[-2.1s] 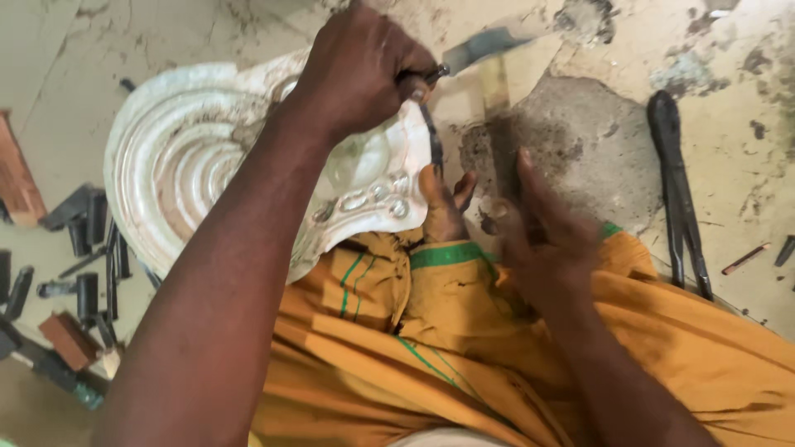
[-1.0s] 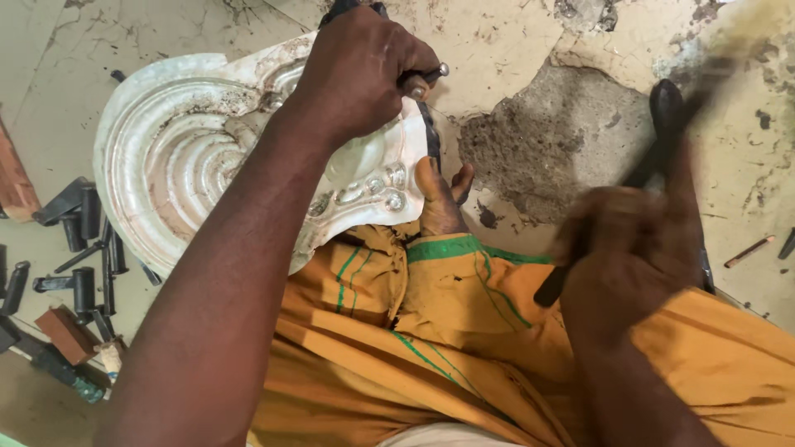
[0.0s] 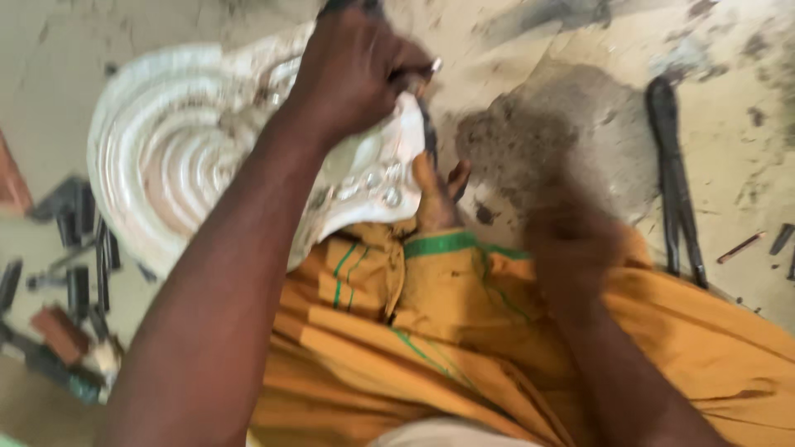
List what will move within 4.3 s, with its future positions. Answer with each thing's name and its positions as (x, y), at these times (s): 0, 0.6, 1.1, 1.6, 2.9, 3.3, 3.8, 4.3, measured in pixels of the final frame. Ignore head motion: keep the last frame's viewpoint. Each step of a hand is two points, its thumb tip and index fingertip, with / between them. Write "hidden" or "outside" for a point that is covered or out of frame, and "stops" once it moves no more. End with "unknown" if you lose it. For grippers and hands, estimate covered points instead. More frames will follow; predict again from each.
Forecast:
hammer with wooden handle: (553, 112) (493, 136) (582, 118) (511, 142) (485, 126) (578, 119) (503, 119) (483, 127)
thin steel punch: (425, 70) (416, 77) (413, 44) (413, 90) (406, 58) (407, 52) (405, 63) (406, 64)
left hand: (416, 84)/(422, 73) (417, 78)/(424, 67) (410, 68)/(419, 55) (433, 88)/(428, 73) (402, 60)/(410, 47) (391, 63)/(405, 50) (406, 61)/(410, 48) (410, 64)/(414, 46)
right hand: (528, 198)/(531, 180) (531, 191)/(535, 150) (548, 194)/(583, 144) (540, 207)/(546, 176) (499, 198)/(518, 145) (537, 185)/(549, 159) (526, 187)/(526, 160) (509, 193)/(513, 146)

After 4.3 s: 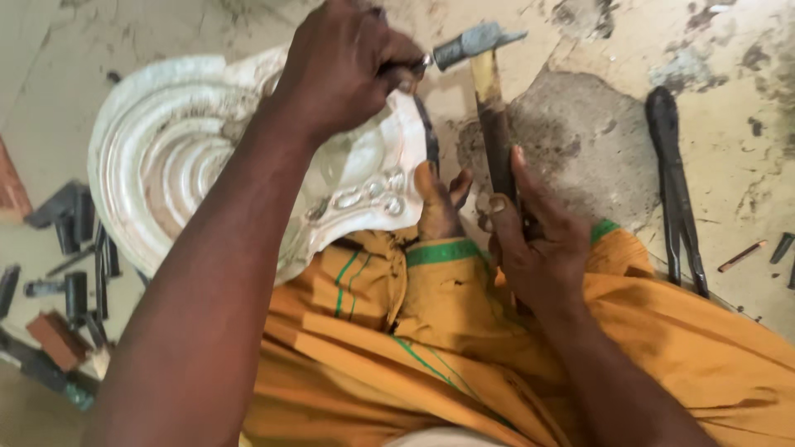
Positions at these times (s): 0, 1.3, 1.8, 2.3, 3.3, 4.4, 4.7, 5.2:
hammer with wooden handle: (494, 130) (667, 133) (558, 122) (496, 126) (622, 162) (533, 171) (509, 172) (511, 180)
thin steel punch: (417, 63) (431, 60) (422, 41) (418, 60) (424, 94) (441, 94) (437, 106) (445, 111)
left hand: (421, 64)/(426, 46) (427, 79)/(425, 64) (426, 59)/(426, 53) (415, 63)/(418, 54) (423, 93)/(429, 90) (415, 98)/(447, 92) (423, 101)/(443, 99) (421, 112)/(442, 111)
right hand: (519, 198)/(525, 151) (576, 194)/(599, 147) (531, 200)/(555, 156) (520, 196)/(530, 161) (583, 232)/(620, 183) (537, 254)/(562, 201) (523, 249)/(543, 191) (550, 254)/(576, 203)

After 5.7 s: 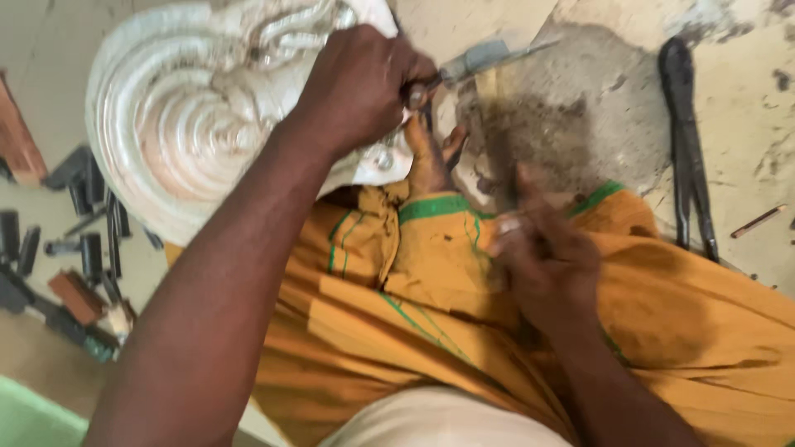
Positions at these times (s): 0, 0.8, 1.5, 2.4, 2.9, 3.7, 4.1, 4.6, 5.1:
hammer with wooden handle: (499, 147) (524, 151) (519, 184) (570, 128) (538, 125) (462, 131) (460, 174) (456, 167) (447, 136)
thick dark steel punch: (93, 180) hidden hidden (201, 219) (325, 122) (351, 100) (356, 95) (359, 95) (349, 100)
left hand: (411, 92)/(424, 88) (59, 261)/(51, 254) (117, 183)/(106, 183) (266, 174)/(245, 154) (358, 84)/(349, 61) (368, 71)/(375, 55) (372, 65)/(375, 56) (365, 79)/(374, 68) (380, 71)/(374, 73)
right hand: (535, 226)/(553, 173) (519, 156)/(505, 178) (533, 194)/(528, 178) (563, 187)/(579, 122) (543, 174)/(557, 124) (518, 165)/(488, 141) (499, 179)/(477, 164) (504, 181)/(482, 168) (498, 171)/(480, 147)

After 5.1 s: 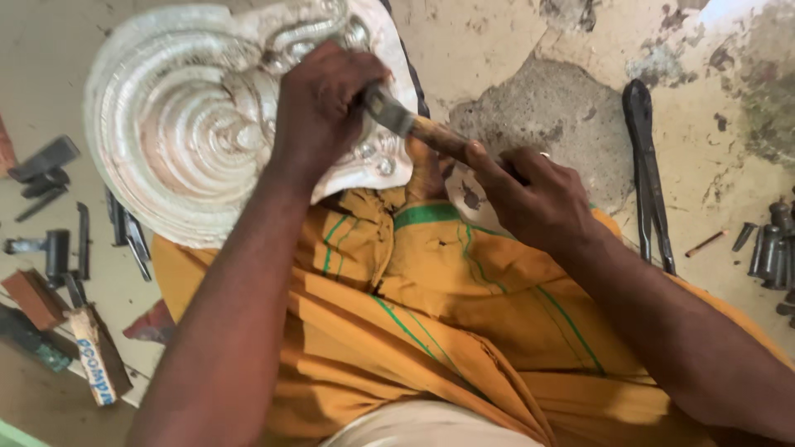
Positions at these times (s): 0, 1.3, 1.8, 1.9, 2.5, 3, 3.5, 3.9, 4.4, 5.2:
hammer with wooden handle: (447, 143) (448, 130) (464, 114) (488, 119) (487, 114) (463, 113) (457, 98) (533, 75) (520, 83) (467, 100)
thick dark steel punch: (370, 94) (374, 96) (375, 84) (376, 89) (384, 73) (387, 66) (390, 71) (398, 62) (402, 61) (406, 75)
left hand: (387, 77)/(385, 77) (379, 75)/(376, 70) (375, 77)/(372, 65) (380, 78)/(370, 65) (394, 82)/(373, 75) (397, 81)/(378, 68) (397, 84)/(379, 77) (406, 94)/(373, 73) (410, 97)/(384, 68) (406, 105)/(392, 78)
right hand: (492, 180)/(479, 154) (497, 165)/(481, 146) (515, 160)/(488, 136) (516, 157)/(504, 125) (534, 166)/(511, 110) (515, 172)/(497, 113) (493, 162)/(485, 117) (515, 155)/(513, 98) (505, 152)/(504, 93) (528, 145)/(519, 93)

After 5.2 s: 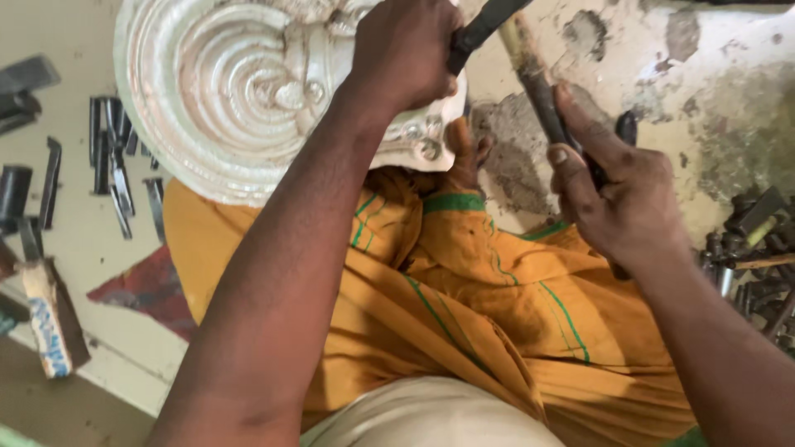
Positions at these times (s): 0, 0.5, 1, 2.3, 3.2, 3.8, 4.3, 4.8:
hammer with wooden handle: (540, 93) (537, 94) (565, 93) (553, 85) (634, 64) (653, 70) (658, 93) (666, 88)
left hand: (448, 88)/(442, 59) (441, 81)/(443, 62) (451, 102)/(441, 69) (461, 88)/(461, 76) (460, 88)/(471, 77) (457, 95)/(464, 77) (462, 97)/(471, 76) (465, 92)/(472, 73)
right hand: (593, 143)/(591, 96) (589, 157)/(576, 113) (598, 150)/(604, 95) (634, 122)/(622, 72) (643, 114)/(642, 59) (629, 129)/(615, 81) (634, 146)/(620, 98) (702, 113)/(677, 91)

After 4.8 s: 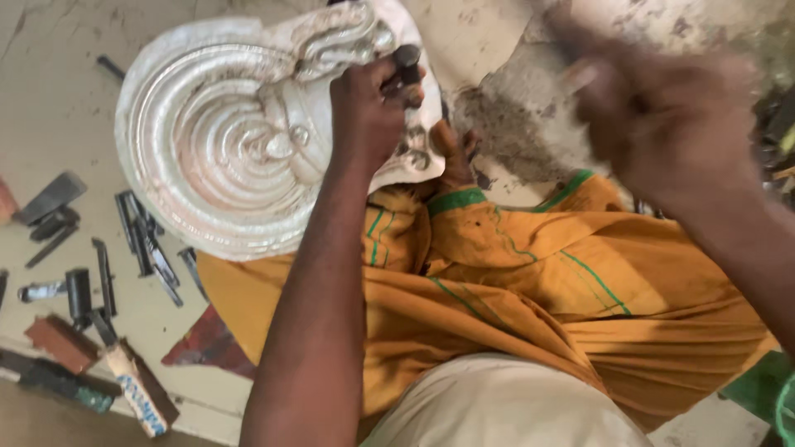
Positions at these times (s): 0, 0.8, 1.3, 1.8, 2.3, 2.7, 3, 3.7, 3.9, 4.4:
hammer with wooden handle: (571, 37) (536, 46) (536, 57) (498, 76) (637, 16) (626, 27) (501, 73) (510, 73) (647, 46) (561, 50)
thick dark steel punch: (407, 67) (406, 72) (411, 79) (411, 76) (414, 66) (414, 66) (412, 73) (411, 66) (411, 52) (390, 58)
left hand: (417, 84)/(418, 65) (417, 90)/(421, 79) (420, 104)/(422, 91) (417, 87)/(418, 72) (412, 86)/(418, 69) (415, 92)/(418, 76) (418, 92)/(421, 78) (408, 76)/(413, 66) (411, 79)/(416, 65) (396, 67)/(400, 47)
right hand: (610, 52)/(586, 36) (568, 99)/(555, 42) (577, 102)/(568, 54) (600, 97)/(595, 114) (607, 76)/(593, 36) (614, 81)/(599, 65) (579, 102)/(569, 87) (569, 107)/(561, 76) (580, 97)/(572, 64) (558, 113)/(556, 71)

